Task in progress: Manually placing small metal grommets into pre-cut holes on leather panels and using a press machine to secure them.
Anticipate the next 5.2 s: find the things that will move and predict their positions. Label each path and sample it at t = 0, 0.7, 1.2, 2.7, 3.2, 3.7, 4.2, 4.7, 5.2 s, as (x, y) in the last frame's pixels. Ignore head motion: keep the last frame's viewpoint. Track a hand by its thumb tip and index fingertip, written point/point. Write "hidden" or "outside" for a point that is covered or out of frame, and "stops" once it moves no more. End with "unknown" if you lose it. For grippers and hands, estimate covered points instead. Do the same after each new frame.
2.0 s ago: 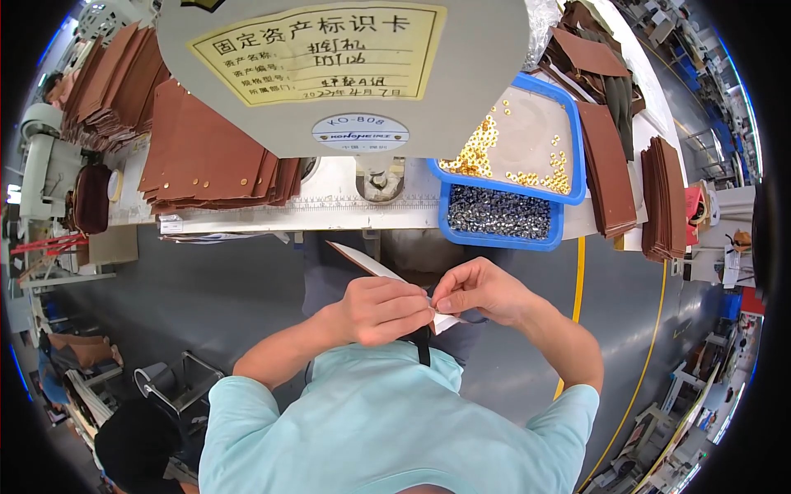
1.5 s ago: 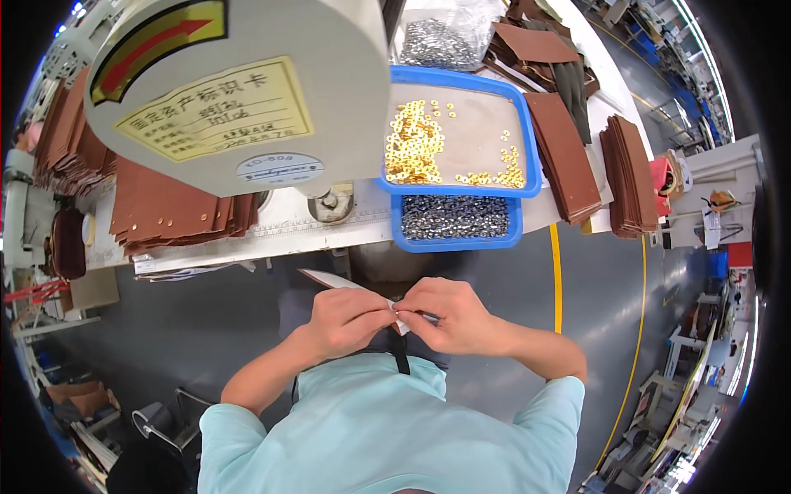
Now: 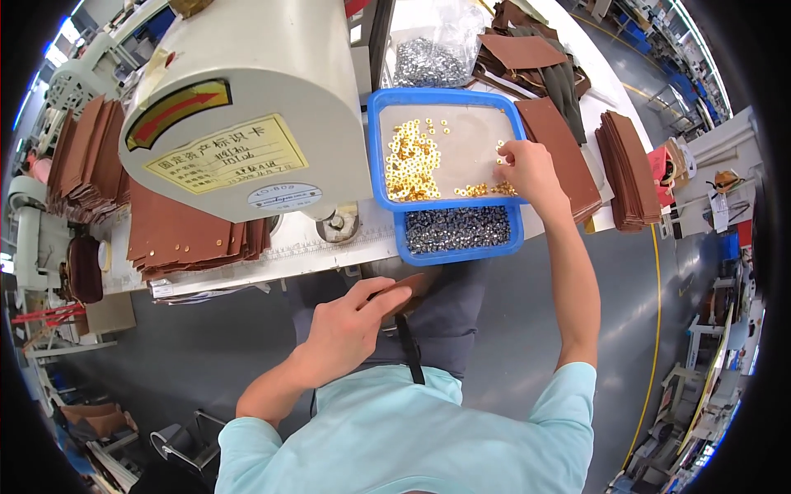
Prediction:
brown leather panel: (405, 294) (397, 307) (396, 326) (396, 324) (397, 323) (399, 315) (394, 316) (387, 311) (405, 322)
left hand: (379, 311)/(404, 288) (387, 290)/(395, 276) (399, 309)/(404, 293) (396, 327)/(398, 324) (394, 324)/(396, 317) (393, 321)/(396, 309) (408, 332)/(406, 294) (325, 307)/(322, 294) (394, 298)/(397, 293)
right hand: (501, 165)/(503, 148) (443, 253)/(438, 244) (411, 299)/(409, 288) (411, 314)/(402, 315) (412, 327)/(405, 314) (406, 321)/(401, 300) (406, 322)/(411, 307) (461, 302)/(461, 290) (447, 176)/(445, 165)

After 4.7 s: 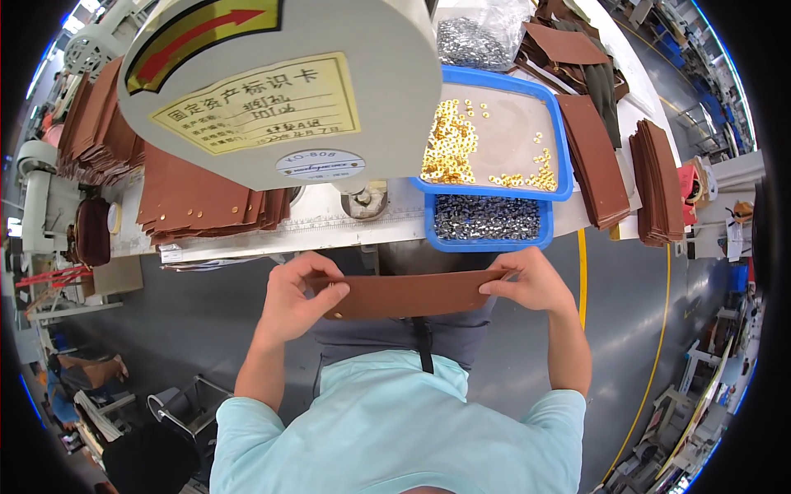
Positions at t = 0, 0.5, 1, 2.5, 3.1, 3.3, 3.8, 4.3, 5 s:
brown leather panel: (405, 295) (423, 309) (411, 301) (426, 301) (423, 297) (428, 301) (419, 306) (390, 300) (440, 320)
left hand: (342, 287)/(340, 272) (415, 283)/(418, 278) (404, 269)/(413, 256) (424, 289)/(423, 276) (419, 315)/(415, 314) (422, 320)/(421, 321) (415, 323)/(425, 327) (419, 331)/(425, 329) (421, 326)/(425, 319)
right hand: (480, 294)/(482, 281) (480, 161)/(478, 150) (485, 151)/(484, 149) (441, 273)/(440, 263) (473, 222)/(467, 215) (469, 218)/(467, 214) (452, 295)/(448, 289) (440, 323)/(437, 322) (435, 340)/(434, 315)

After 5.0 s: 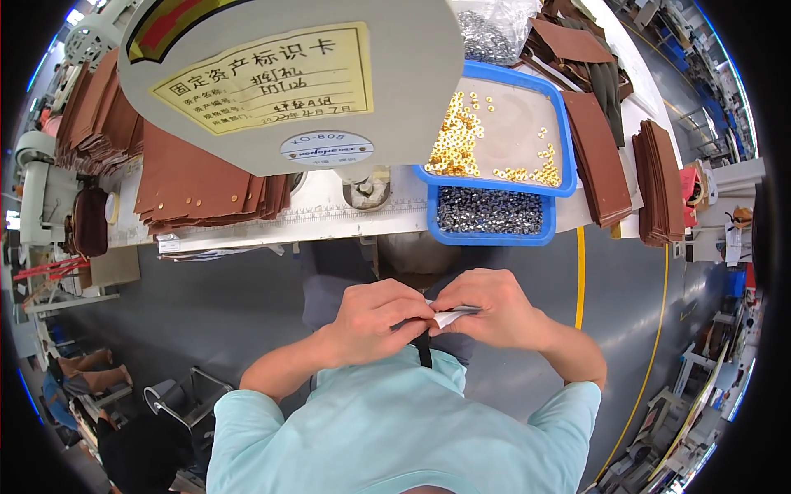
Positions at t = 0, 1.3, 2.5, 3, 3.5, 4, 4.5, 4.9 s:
brown leather panel: (442, 314) (412, 275) (422, 276) (433, 286) (425, 290) (412, 297) (409, 285) (418, 300)
left hand: (423, 319)/(428, 313) (399, 279)/(405, 251) (416, 291)/(419, 274) (413, 312)/(409, 310) (412, 311)/(420, 305) (407, 322)/(415, 327) (407, 319)/(414, 320) (411, 318)/(416, 313)
right hand: (437, 335)/(437, 308) (540, 153)/(537, 149) (448, 256)/(446, 245) (469, 211)/(470, 207) (447, 294)/(440, 289) (440, 322)/(433, 318) (435, 318)/(428, 312) (433, 334)/(429, 313)

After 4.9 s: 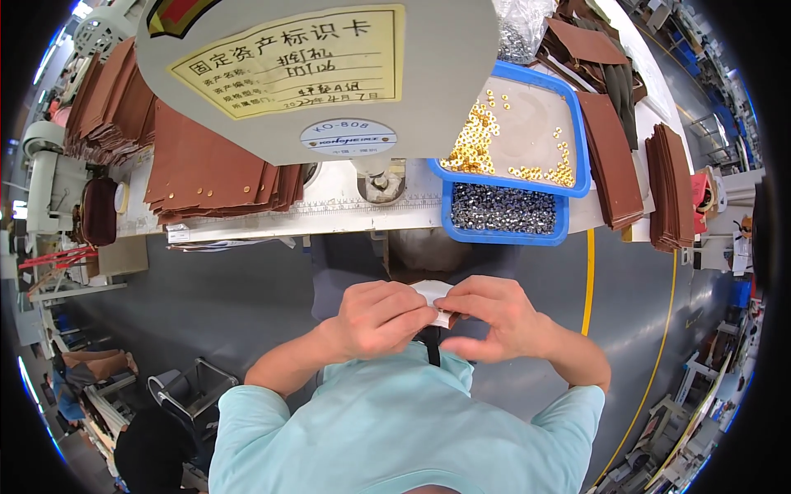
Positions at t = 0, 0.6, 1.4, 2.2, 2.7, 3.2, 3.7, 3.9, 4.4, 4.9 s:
brown leather panel: (430, 296) (439, 300) (439, 310) (365, 274) (279, 249) (187, 146) (207, 162) stops
brown leather panel: (613, 153) (613, 153) (613, 153) (613, 153) (613, 153) (613, 153) (613, 153) (609, 148) (621, 143) (453, 257)
left hand: (422, 315)/(428, 310) (426, 313)/(433, 309) (443, 322)/(439, 287) (323, 244)/(330, 240) (305, 280)/(281, 240) (191, 133)/(194, 115) (215, 191)/(215, 182) (312, 247)/(311, 245) (419, 284)/(418, 277) (445, 244)/(446, 224)
right hand: (444, 331)/(441, 310) (446, 319)/(446, 303) (442, 314)/(450, 304) (439, 320)/(430, 294) (376, 301)/(374, 284) (412, 305)/(399, 271) (538, 226)/(540, 223) (608, 180)/(632, 159) (625, 179)/(625, 170) (461, 335)/(467, 316)

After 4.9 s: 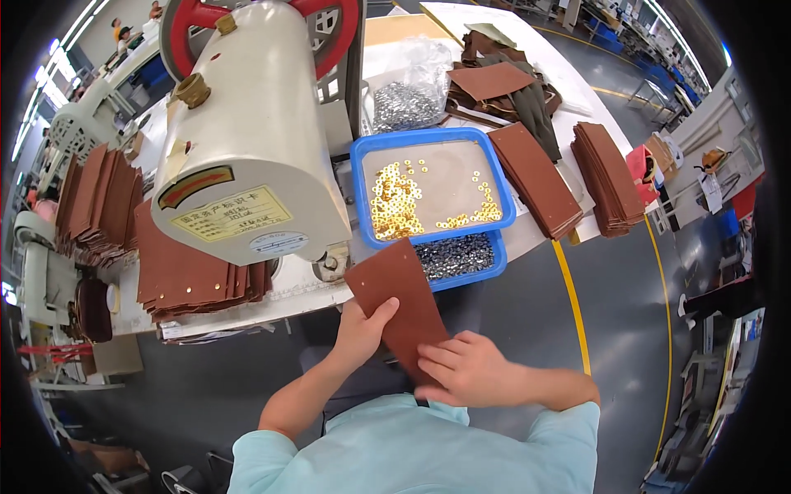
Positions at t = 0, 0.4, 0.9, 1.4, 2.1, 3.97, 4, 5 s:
brown leather panel: (400, 311) (397, 341) (377, 342) (378, 346) (392, 352) (412, 350) (412, 349) (396, 339)
left hand: (397, 303)/(396, 286) (393, 339)/(391, 324) (374, 343)/(372, 329) (365, 331)/(360, 317) (388, 327)/(394, 309) (408, 353)/(405, 347) (408, 353)/(405, 347) (411, 350)/(401, 315)
right hand: (430, 375)/(430, 358) (409, 190)/(402, 164) (435, 215)/(422, 203) (414, 175)/(415, 170) (404, 326)/(402, 319) (416, 355)/(411, 341) (416, 359)/(411, 342) (406, 343)/(401, 329)

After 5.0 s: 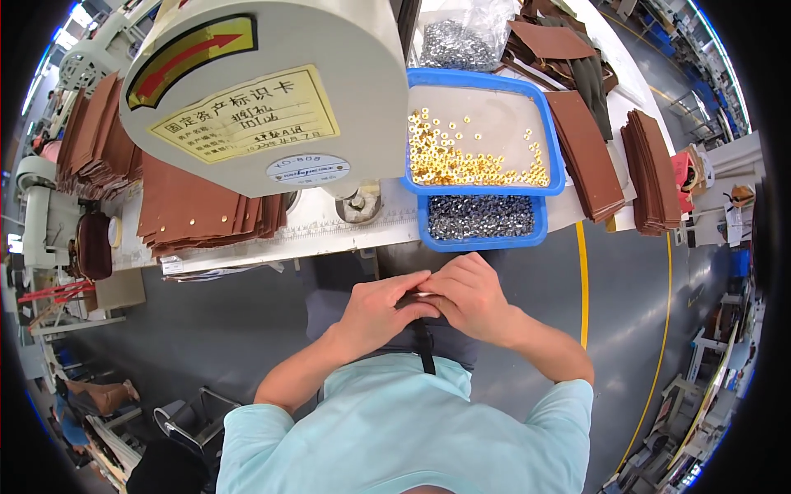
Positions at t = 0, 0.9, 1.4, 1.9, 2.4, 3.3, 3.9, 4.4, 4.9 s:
left hand: (431, 310)/(427, 270) (394, 282)/(402, 257) (408, 293)/(418, 274) (413, 303)/(419, 296) (409, 309)/(410, 307) (416, 312)/(416, 307) (413, 308)/(416, 299) (427, 314)/(424, 282) (426, 324)/(423, 294)
right hand: (428, 302)/(426, 285) (457, 217)/(454, 212) (426, 288)/(429, 278) (461, 229)/(457, 215) (465, 218)/(465, 212) (437, 304)/(422, 298) (426, 314)/(422, 294) (423, 301)/(421, 290) (423, 305)/(430, 296)

